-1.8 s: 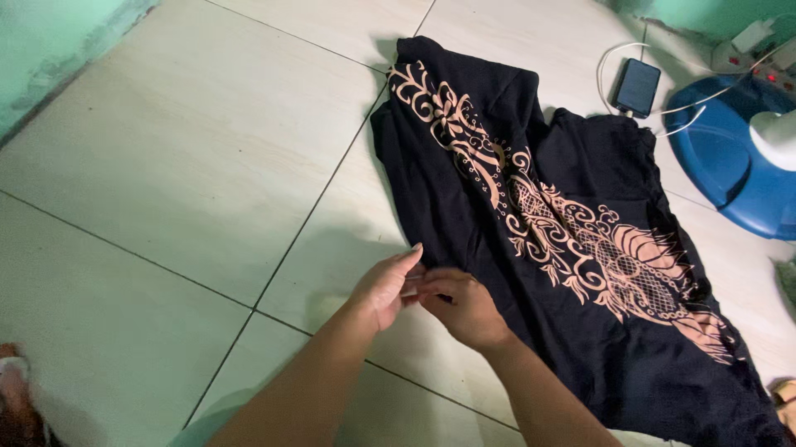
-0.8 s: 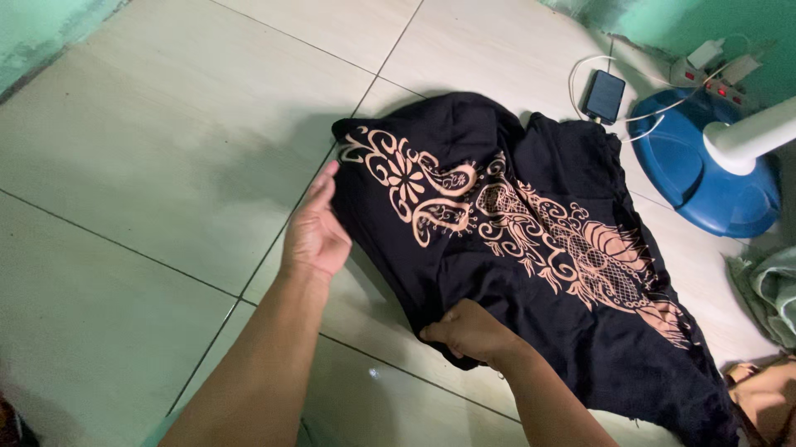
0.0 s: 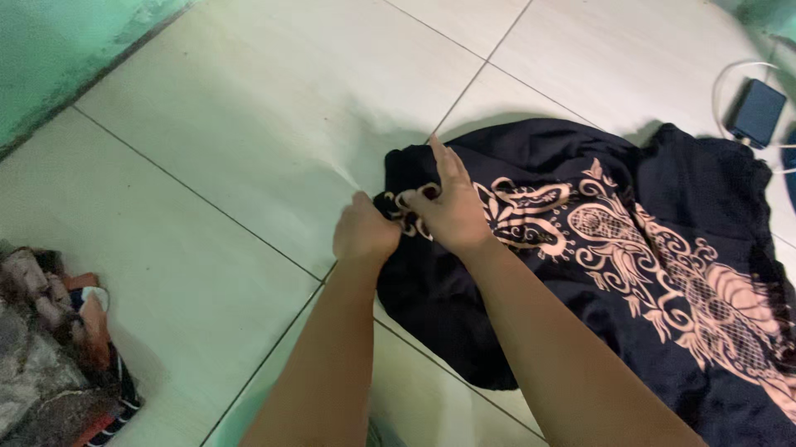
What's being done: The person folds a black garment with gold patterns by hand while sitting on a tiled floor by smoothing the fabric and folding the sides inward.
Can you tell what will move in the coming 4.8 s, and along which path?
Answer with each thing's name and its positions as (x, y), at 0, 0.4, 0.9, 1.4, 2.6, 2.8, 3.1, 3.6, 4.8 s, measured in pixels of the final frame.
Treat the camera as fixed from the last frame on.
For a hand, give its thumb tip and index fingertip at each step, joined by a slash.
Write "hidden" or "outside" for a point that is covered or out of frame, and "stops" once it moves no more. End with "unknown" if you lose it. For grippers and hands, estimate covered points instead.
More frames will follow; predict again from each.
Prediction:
black garment with gold patterns: (597, 267) (618, 281) (629, 300) (614, 284) (455, 254) (507, 238) (527, 229) (517, 223) (492, 273)
left hand: (393, 221)/(366, 208) (442, 304)/(439, 297) (463, 281)/(460, 251) (485, 302)/(486, 258) (279, 153)/(184, 125) (423, 219)/(384, 170) (443, 269)/(417, 247) (462, 256)/(445, 221) (467, 263)/(449, 246)
right hand: (413, 189)/(437, 142) (563, 250)/(553, 243) (507, 263)/(522, 246) (498, 220)/(524, 244) (418, 134)/(434, 90) (438, 235)/(449, 202) (460, 278)/(468, 250) (469, 271)/(485, 239) (486, 308)/(484, 309)

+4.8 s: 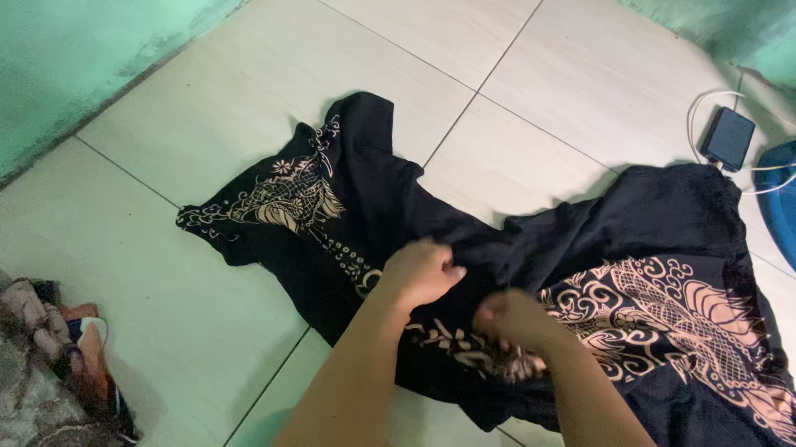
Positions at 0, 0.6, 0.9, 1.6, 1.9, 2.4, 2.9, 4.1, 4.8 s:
black garment with gold patterns: (485, 286) (462, 308) (474, 319) (514, 354) (551, 403) outside outside outside outside
left hand: (461, 277)/(442, 261) (428, 253)/(412, 233) (453, 264)/(456, 229) (513, 351)/(497, 329) (535, 398)/(517, 375) outside (546, 404)/(518, 386) outside outside
right hand: (481, 320)/(479, 322) (465, 326)/(473, 320) (483, 275)/(496, 236) (529, 359)/(526, 334) (653, 411)/(643, 369) outside outside outside outside

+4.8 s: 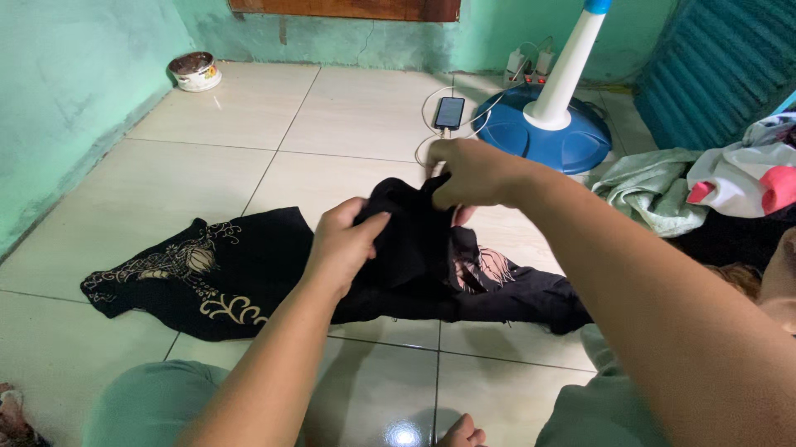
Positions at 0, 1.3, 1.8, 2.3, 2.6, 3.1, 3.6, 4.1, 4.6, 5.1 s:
black garment with gold patterns: (386, 267) (391, 273) (412, 266) (428, 252) (429, 265) (414, 242) (420, 295) (419, 315) (408, 278) (379, 72)
left hand: (387, 215)/(387, 219) (421, 231)/(406, 231) (346, 255)/(324, 234) (418, 177)/(409, 161) (425, 226)/(414, 213) (406, 167)/(390, 154) (393, 271)/(390, 251) (436, 337)/(402, 315) (378, 239)/(361, 242) (267, 72)/(286, 50)
right hand: (438, 210)/(430, 185) (447, 224)/(435, 209) (566, 185)/(565, 166) (493, 177)/(486, 154) (478, 206)/(486, 194) (454, 153)/(449, 141) (500, 276)/(483, 249) (503, 321)/(496, 296) (489, 255)/(501, 247) (523, 76)/(531, 59)

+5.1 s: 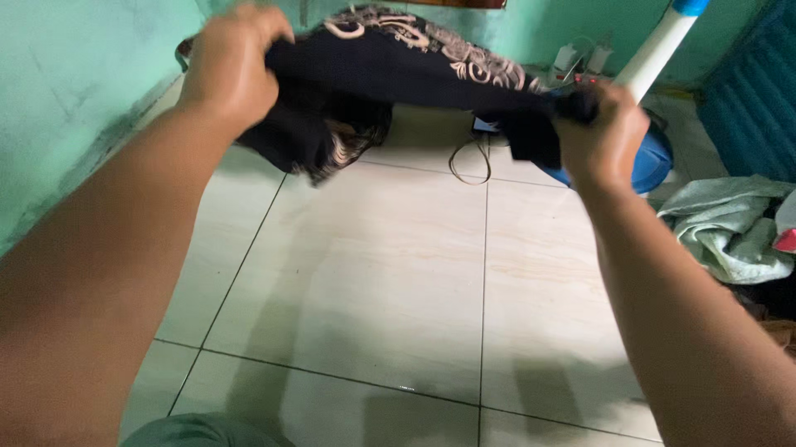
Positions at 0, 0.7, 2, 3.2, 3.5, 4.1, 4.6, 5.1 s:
black garment with gold patterns: (392, 81) (390, 216) (401, 224) (423, 249) (397, 243) (375, 236) (362, 225) (368, 229)
left hand: (257, 69)/(283, 45) (373, 310)/(372, 280) (487, 365)/(494, 319) (352, 311)/(341, 287) (210, 284)/(208, 287) (267, 272)/(279, 283) (221, 237)/(232, 245) (237, 272)/(222, 259)
right hand: (560, 109)/(575, 91) (514, 290)/(512, 281) (574, 345)/(566, 309) (389, 319)/(389, 293) (286, 325)/(280, 310) (253, 337)/(283, 336) (288, 243)/(297, 251) (293, 229)/(307, 224)

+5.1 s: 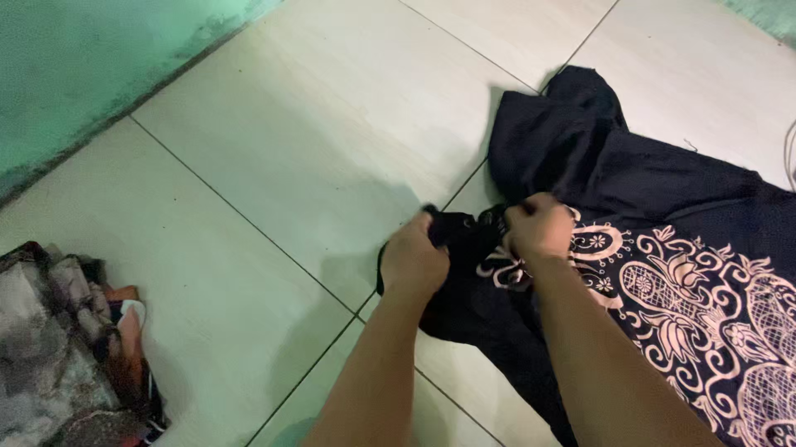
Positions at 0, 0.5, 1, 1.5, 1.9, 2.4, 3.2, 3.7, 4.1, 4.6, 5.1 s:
black garment with gold patterns: (616, 267) (638, 280) (589, 268) (533, 263) stops
left hand: (446, 252)/(427, 219) (469, 275)/(458, 257) (382, 219)/(379, 209) (301, 207)/(233, 208) (420, 246)/(363, 222) (464, 300)/(425, 250) outside/(678, 407) (633, 407)/(625, 349) (583, 428)/(579, 365) (574, 423)/(565, 363) (593, 431)/(589, 366)
right hand: (512, 213)/(524, 208) (588, 216)/(588, 224) (517, 170)/(525, 170) (443, 178)/(461, 131) (461, 289)/(487, 240) (552, 365)/(591, 319) outside (732, 430)/(749, 383) (631, 433)/(654, 387) (626, 420)/(650, 371) (646, 432)/(671, 383)

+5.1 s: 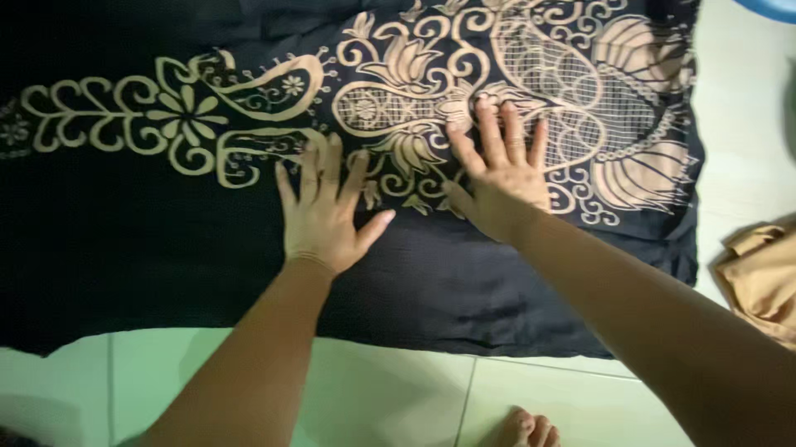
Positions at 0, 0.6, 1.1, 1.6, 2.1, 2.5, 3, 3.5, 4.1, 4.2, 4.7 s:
black garment with gold patterns: (267, 143) (267, 143) (267, 143) (318, 111) (306, 97) (318, 85) (316, 123) (323, 116) (324, 132) (313, 133) (313, 133)
left hand: (389, 220)/(360, 158) (501, 295)/(496, 230) (522, 350)/(541, 303) (509, 343)/(525, 295) (485, 382)/(506, 352) (538, 339)/(557, 294) (541, 398)/(545, 330) (643, 180)/(611, 194) (602, 226)/(595, 191) (584, 229)/(573, 182) (503, 249)/(487, 192)
right hand: (442, 192)/(451, 128) (570, 266)/(575, 204) (636, 308)/(638, 259) (659, 315)/(639, 284) (658, 334)/(636, 308) (648, 297)/(666, 285) (670, 194)/(688, 187) (653, 180)/(666, 169) (715, 157)/(752, 136) (625, 196)/(657, 160) (584, 209)/(603, 150)

